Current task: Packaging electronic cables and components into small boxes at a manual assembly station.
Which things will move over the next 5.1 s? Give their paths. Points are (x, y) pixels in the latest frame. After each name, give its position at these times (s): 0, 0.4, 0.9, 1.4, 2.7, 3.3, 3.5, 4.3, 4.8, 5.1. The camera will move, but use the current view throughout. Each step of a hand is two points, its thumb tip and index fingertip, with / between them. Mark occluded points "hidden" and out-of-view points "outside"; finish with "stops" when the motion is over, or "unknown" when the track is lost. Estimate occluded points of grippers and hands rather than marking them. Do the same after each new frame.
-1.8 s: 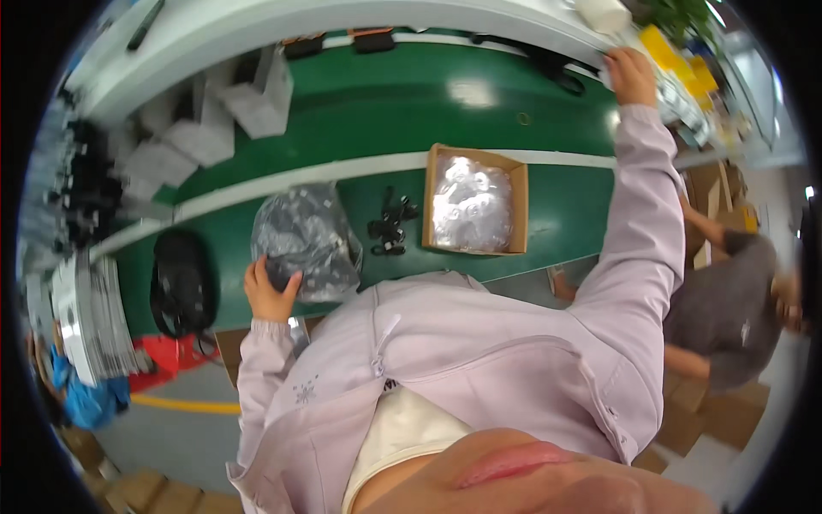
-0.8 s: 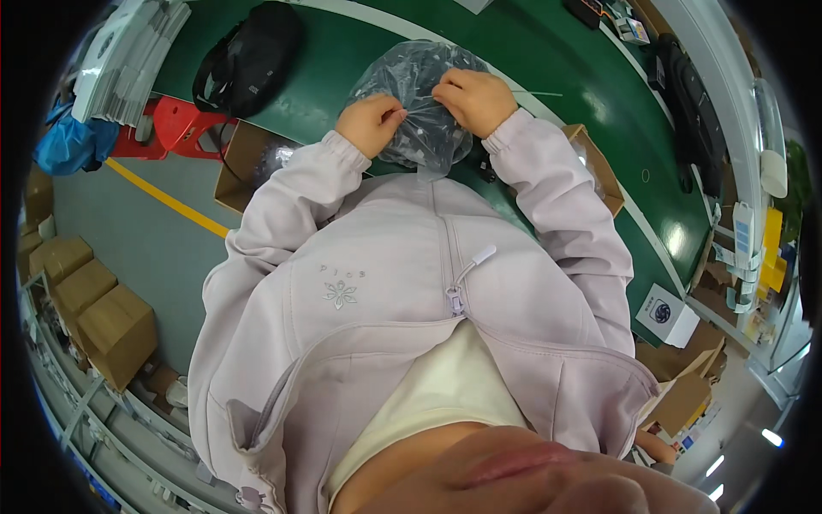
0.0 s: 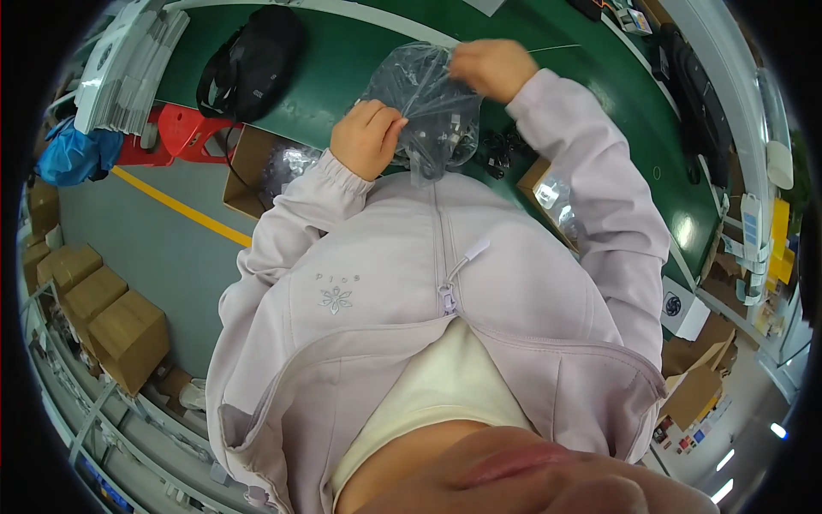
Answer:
clear plastic cable bag: (421, 105) (416, 111) (412, 115) (434, 102) (424, 97) (425, 105) (418, 107) (364, 71) (445, 135) (442, 135)
thin white tie: (547, 49) (506, 41) (624, 96) hidden hidden hidden hidden hidden hidden hidden
pile of black USB cables: hidden hidden hidden hidden hidden (431, 105) (423, 111) (385, 82) (448, 138) (444, 138)
right hand: (462, 73)/(459, 69) (436, 86)/(430, 82) (635, 106)/(639, 99) (760, 195)/(763, 193) (414, 137)/(424, 123) (491, 147)/(502, 149) (452, 159)/(463, 146) (380, 132)/(383, 118) (493, 95)/(508, 89) (497, 113)/(504, 117)

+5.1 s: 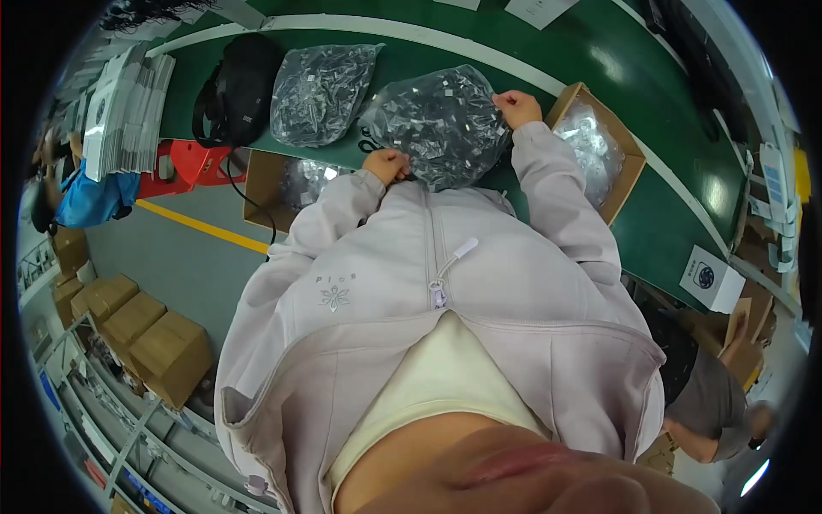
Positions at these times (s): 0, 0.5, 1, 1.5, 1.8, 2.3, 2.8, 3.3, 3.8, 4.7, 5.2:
clear plastic cable bag: (437, 126) (462, 69) (487, 29) (484, 58) (564, 52) (705, 120) stops
pile of black USB cables: (437, 128) (458, 88) (438, 104) (438, 104) (438, 104) (458, 94) (466, 100) (452, 124) (456, 100) (441, 95) (441, 95)
left hand: (410, 156)/(405, 168) (394, 63)/(394, 75) (401, 29)/(401, 38) (395, 26)/(399, 22) (425, 3)/(449, 12) (470, 21)/(459, 1) (495, 49)/(483, 32) (472, 81)/(474, 67) (434, 29)/(437, 21) (475, 86)/(472, 81) (470, 88)/(470, 82)
right hand: (488, 95)/(498, 97) (536, 75)/(540, 80) (580, 35)/(579, 40) (564, 52)/(563, 44) (638, 65)/(637, 54) (606, 66)/(605, 59) (514, 53)/(525, 51) (494, 86)/(504, 84) (561, 272)/(567, 264) (467, 172)/(462, 167) (483, 175)/(477, 169)

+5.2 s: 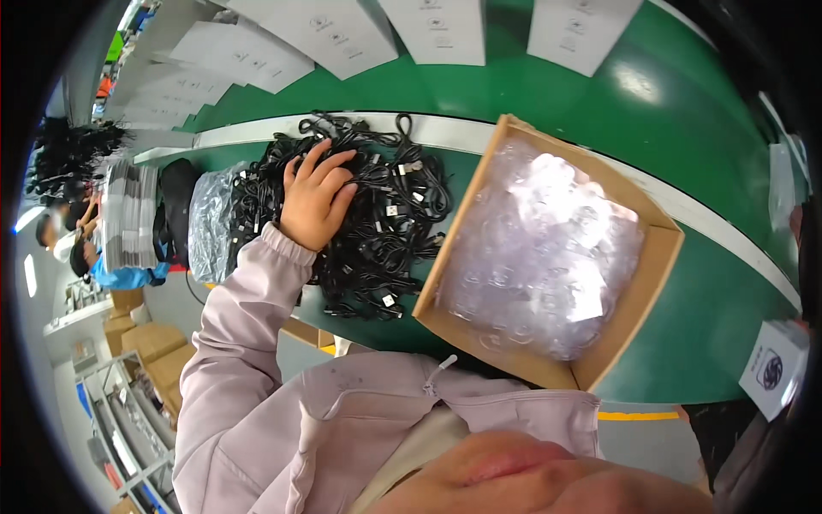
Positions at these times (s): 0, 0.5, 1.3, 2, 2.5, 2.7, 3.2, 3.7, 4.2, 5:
clear plastic piece: hidden hidden (544, 266) hidden (716, 15) hidden (710, 26) hidden hidden hidden
coiled black USB cable: hidden hidden hidden hidden hidden hidden (433, 227) (424, 213) (421, 209) (469, 214)
clear plastic piece: hidden hidden hidden hidden hidden hidden hidden hidden (553, 197) (482, 227)
left hand: (354, 182)/(352, 173) (354, 165)/(352, 154) (431, 215)/(453, 200) (422, 224)/(418, 188) (424, 245)/(422, 225) (426, 244)/(426, 221) (447, 243)/(450, 214) (435, 219)/(436, 208) (402, 195)/(408, 169) (462, 238)/(465, 176)
right hand: (471, 269)/(464, 261) (504, 352)/(497, 339) (523, 282)/(524, 258) unknown

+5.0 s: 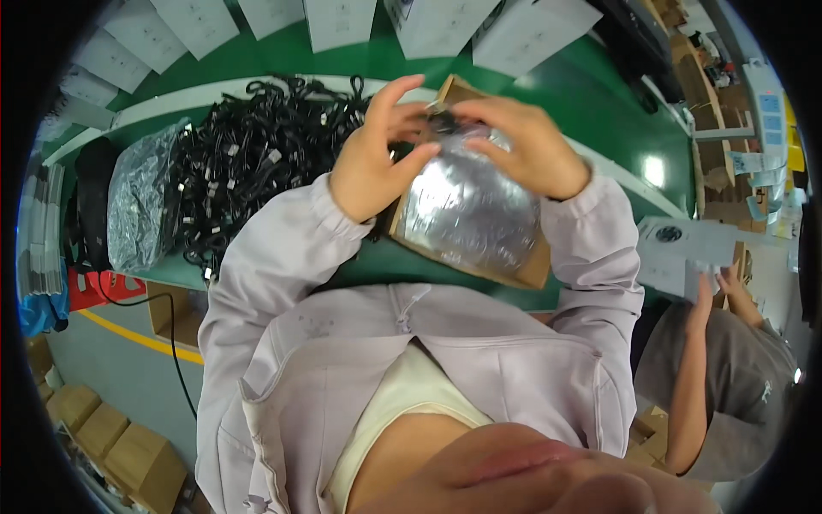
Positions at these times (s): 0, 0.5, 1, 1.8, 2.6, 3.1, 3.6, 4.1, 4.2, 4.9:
coiled black USB cable: (442, 122) (580, 6) (628, 5) hidden hidden hidden hidden hidden hidden hidden
clear plastic piece: (452, 131) (575, 12) (612, 7) hidden hidden hidden hidden hidden hidden hidden
coiled black USB cable: hidden (359, 85) (367, 96) (432, 109) outside hidden hidden hidden hidden hidden
clear plastic piece: hidden hidden hidden (448, 129) outside hidden hidden hidden hidden hidden
coiled black USB cable: hidden hidden hidden hidden (307, 65) (307, 65) (314, 58) (351, 66) (359, 55) outside
clear plastic piece: hidden hidden hidden hidden hidden hidden hidden (488, 134) (511, 126) outside
left hand: (440, 138)/(438, 96) (373, 110)/(364, 77) (372, 115)/(364, 96) (409, 100)/(421, 88) (375, 111)/(374, 91) (382, 122)/(363, 107) (348, 62)/(331, 55) (348, 84)/(348, 83) (353, 74)/(356, 71) (410, 93)/(401, 54)
right hand: (476, 127)/(471, 105) (587, 23)/(587, 6) (603, 12)/outside (484, 127)/(481, 114) outside (554, 2)/outside (521, 76)/(528, 61) (483, 137)/(482, 125) (503, 130)/(499, 120) (523, 18)/outside

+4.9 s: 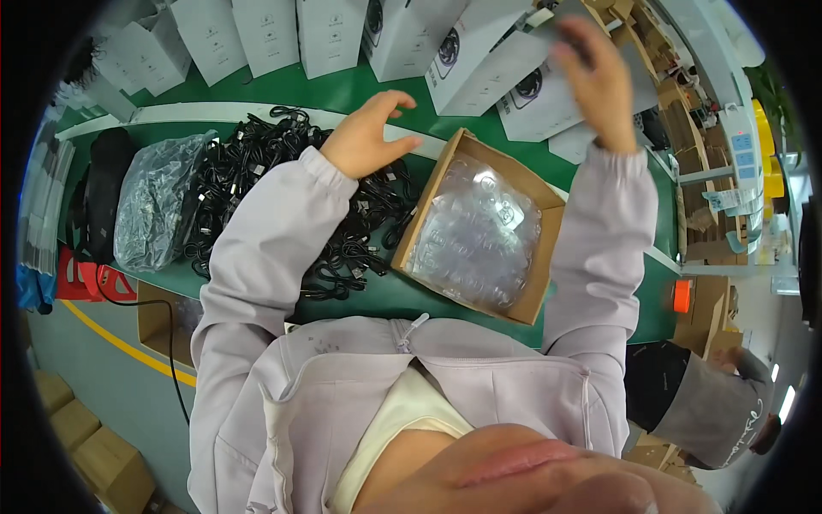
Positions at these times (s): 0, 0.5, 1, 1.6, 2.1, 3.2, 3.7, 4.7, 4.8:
coiled black USB cable: (577, 45) (542, 48) hidden hidden hidden hidden hidden hidden hidden
clear plastic piece: (565, 51) (537, 53) hidden hidden hidden hidden hidden hidden hidden
coiled black USB cable: hidden (400, 155) (394, 169) (418, 153) (422, 151) (423, 144) (427, 151) (580, 46) (577, 55)
clear plastic piece: hidden hidden hidden hidden (488, 182) (501, 212) (524, 186) (570, 55) (567, 59)
left hand: (425, 150)/(420, 114) (397, 177)/(396, 151) (395, 180)/(384, 161) (404, 141)/(393, 144) (406, 135)/(394, 140) (403, 131)/(392, 135) (409, 136)/(395, 141) (400, 137)/(395, 117) (402, 141)/(396, 125)
right hand: (527, 92)/(525, 65) (552, 69)/(543, 51) (527, 59)/(523, 48) (489, 171)/(498, 155) (492, 196)/(491, 184) (509, 221)/(506, 210) (530, 179)/(532, 179) (589, 45)/(592, 33) (581, 56)/(578, 41)

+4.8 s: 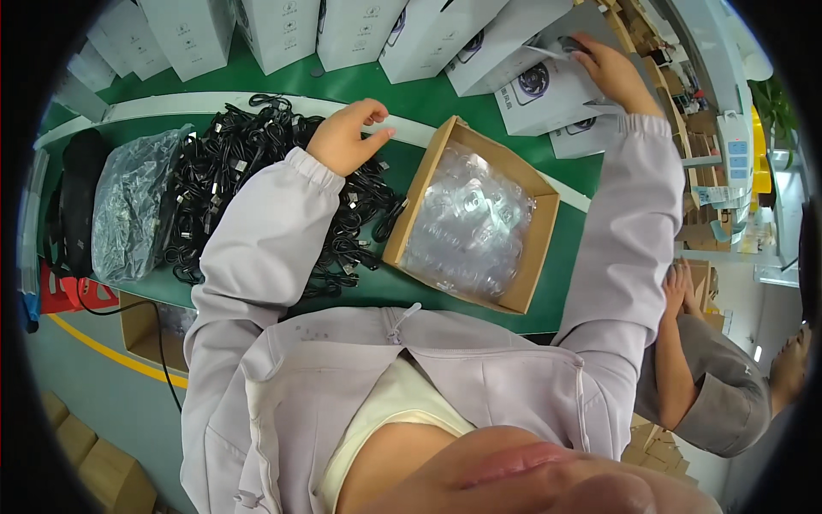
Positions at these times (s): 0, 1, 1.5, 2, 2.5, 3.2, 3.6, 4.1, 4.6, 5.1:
coiled black USB cable: hidden (382, 154) (410, 152) (587, 18) (527, 34) hidden hidden hidden hidden hidden
clear plastic piece: hidden (466, 174) (431, 169) (576, 20) hidden hidden hidden hidden hidden hidden
coiled black USB cable: hidden hidden hidden hidden hidden (402, 191) (411, 157) (457, 138) (563, 5) (514, 35)
clear plastic piece: hidden hidden hidden hidden hidden (446, 174) (472, 180) (459, 151) (557, 11) hidden
left hand: (389, 132)/(382, 115) (396, 148)/(387, 145) (402, 130)/(399, 130) (406, 151)/(404, 139) (405, 157)/(399, 147) (401, 199)/(379, 185) (405, 173)/(395, 174) (447, 144)/(461, 133) (394, 124)/(389, 92) (378, 162)/(374, 142)
right hand: (576, 48)/(573, 32) (471, 173)/(474, 151) (467, 167)/(463, 152) (592, 14)/(604, 5) (531, 41)/(524, 30) (451, 170)/(456, 148) (460, 193)/(457, 186) (473, 129)/(472, 121) (552, 10)/(561, 5) (515, 40)/(517, 31)

